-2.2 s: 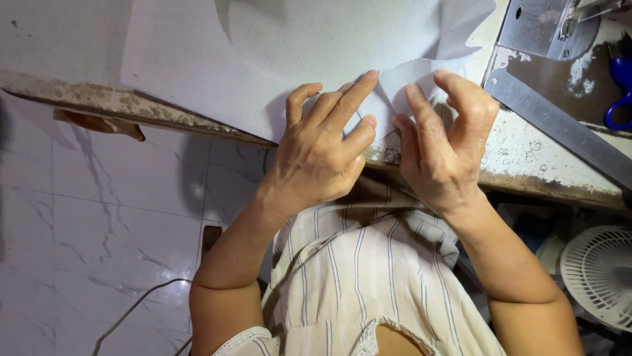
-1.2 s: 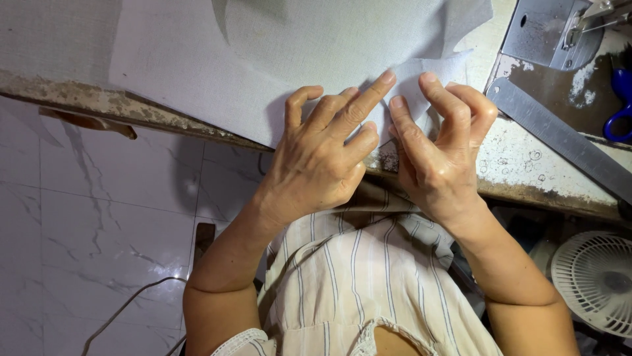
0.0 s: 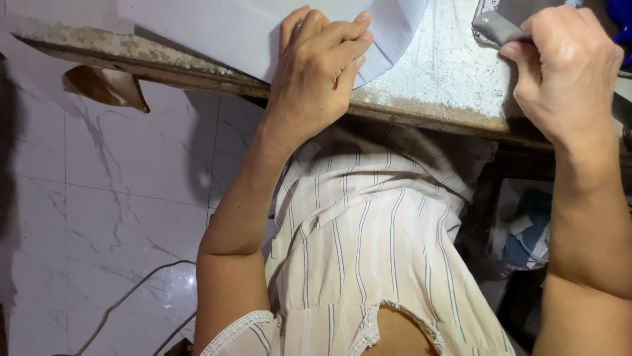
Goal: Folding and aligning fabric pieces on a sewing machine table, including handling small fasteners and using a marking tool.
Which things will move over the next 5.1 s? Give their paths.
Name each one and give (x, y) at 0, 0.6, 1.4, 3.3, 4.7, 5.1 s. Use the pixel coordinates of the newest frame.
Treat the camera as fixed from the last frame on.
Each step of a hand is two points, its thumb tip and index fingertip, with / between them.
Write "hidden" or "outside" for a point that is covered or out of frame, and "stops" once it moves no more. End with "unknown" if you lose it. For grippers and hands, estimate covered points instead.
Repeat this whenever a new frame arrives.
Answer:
white interfacing fabric piece: (265, 25) (265, 26) (258, 32) (343, 20) (349, 13) (349, 14)
steel ruler: (573, 64) (538, 115) (522, 121) (590, 71) stops
left hand: (360, 55)/(370, 38) (349, 58)/(364, 41) (351, 60)/(365, 29) (376, 87)/(359, 79) (350, 47)/(368, 54) (346, 49)/(373, 52)
right hand: (511, 41)/(530, 43) (402, 91)/(389, 63) (369, 70)/(370, 50) (407, 73)/(418, 39) (399, 65)/(415, 53) (403, 47)/(424, 38)

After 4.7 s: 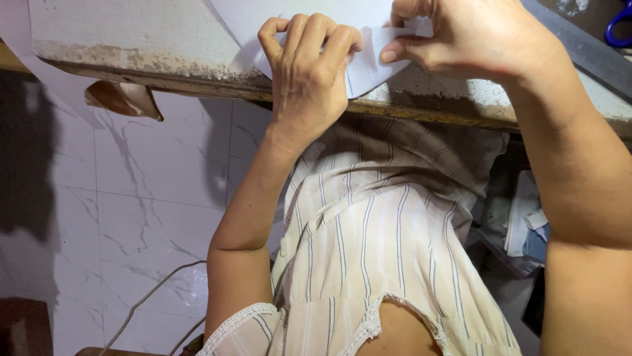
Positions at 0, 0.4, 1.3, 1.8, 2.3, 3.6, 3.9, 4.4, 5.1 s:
white interfacing fabric piece: (331, 12) (332, 12) (325, 14) (321, 17) (315, 14) (318, 8) (318, 7) (317, 8) (321, 18)
left hand: (333, 44)/(350, 50) (329, 47)/(355, 48) (336, 81)/(365, 72) (338, 86)/(369, 87) (342, 87)/(368, 84) (331, 85)/(371, 67) (333, 89)/(357, 78) (336, 89)/(349, 85) (343, 86)/(360, 53)
right hand: (387, 58)/(402, 45) (391, 40)/(412, 30) (386, 45)/(399, 35) (384, 47)/(398, 40) (392, 47)/(419, 42) (383, 46)/(416, 42) (381, 46)/(409, 41) (381, 44)/(411, 41) (397, 46)/(392, 39)

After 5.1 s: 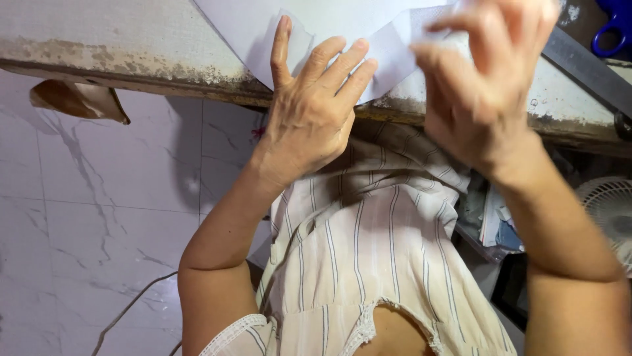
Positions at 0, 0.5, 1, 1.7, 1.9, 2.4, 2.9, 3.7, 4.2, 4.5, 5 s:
white interfacing fabric piece: (331, 22) (336, 16) (344, 9) (355, 2) outside (356, 1) (346, 1) outside outside (321, 5) (316, 12)
left hand: (352, 94)/(372, 61) (358, 82)/(371, 64) (383, 73)/(365, 78) (381, 76)/(358, 44) (379, 75)/(363, 36) (387, 73)/(377, 45) (372, 64)/(376, 42) (361, 66)/(370, 58) (376, 54)/(364, 59) (360, 45)/(352, 40) (353, 39)/(348, 43)
right hand: (418, 56)/(413, 49) (395, 96)/(383, 81) (417, 122)/(406, 103) (397, 120)/(390, 95) (396, 121)/(389, 95) (401, 111)/(399, 87) (386, 72)/(399, 56) (389, 67)/(387, 62) (394, 72)/(381, 53) (419, 93)/(407, 76) (434, 113)/(414, 97)

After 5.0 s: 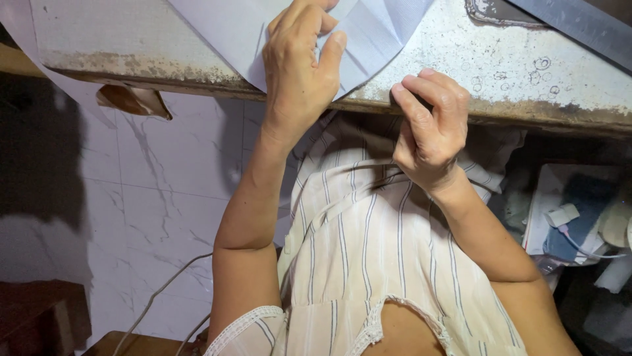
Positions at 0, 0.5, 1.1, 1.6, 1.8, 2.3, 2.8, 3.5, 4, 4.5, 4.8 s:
white interfacing fabric piece: (296, 12) (289, 3) (298, 10) (300, 31) (299, 20) (298, 19) (294, 14) (292, 24) (296, 29) (295, 31) (292, 19)
steel ruler: (578, 24) (578, 24) (578, 24) (578, 24) (578, 24) (578, 24) (601, 39) (539, 77) (584, 145) (535, 152) (555, 149)
left hand: (336, 35)/(331, 39) (326, 34)/(321, 44) (338, 40)/(330, 45) (337, 41)/(328, 52) (330, 38)/(324, 48) (332, 40)/(326, 49) (332, 42)/(329, 53) (331, 42)/(323, 53) (328, 38)/(320, 53) (327, 39)/(319, 52) (328, 37)/(325, 48)
right hand: (419, 105)/(396, 89) (421, 106)/(398, 91) (384, 96)/(377, 64) (380, 83)/(374, 78) (392, 95)/(366, 79) (411, 84)/(370, 72) outside (386, 72)/(369, 58) (430, 115)/(410, 89) (399, 115)/(374, 83) (404, 108)/(383, 77)

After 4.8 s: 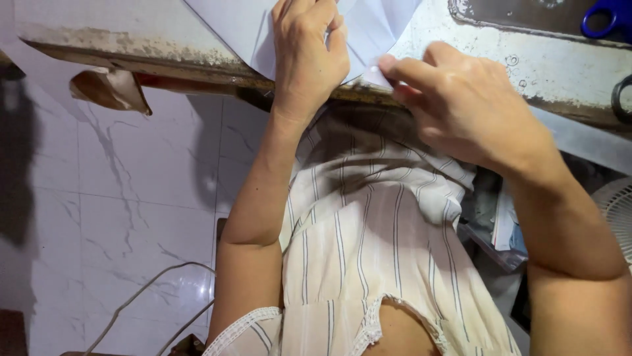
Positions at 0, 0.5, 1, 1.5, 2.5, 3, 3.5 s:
steel ruler: (535, 124) (532, 112) (515, 116) (510, 119) (510, 120) (512, 131) (508, 136)
left hand: (328, 28)/(327, 36) (328, 33)/(328, 39) (326, 48)/(341, 42) (320, 59)/(328, 53) (316, 57)/(330, 44) (319, 53)/(341, 27) (320, 54)/(340, 23)
right hand: (400, 94)/(381, 66) (391, 73)/(374, 46) (384, 68)/(367, 40) (377, 67)/(362, 40) (373, 63)/(364, 42) (373, 89)/(353, 59) (361, 95)/(346, 66)

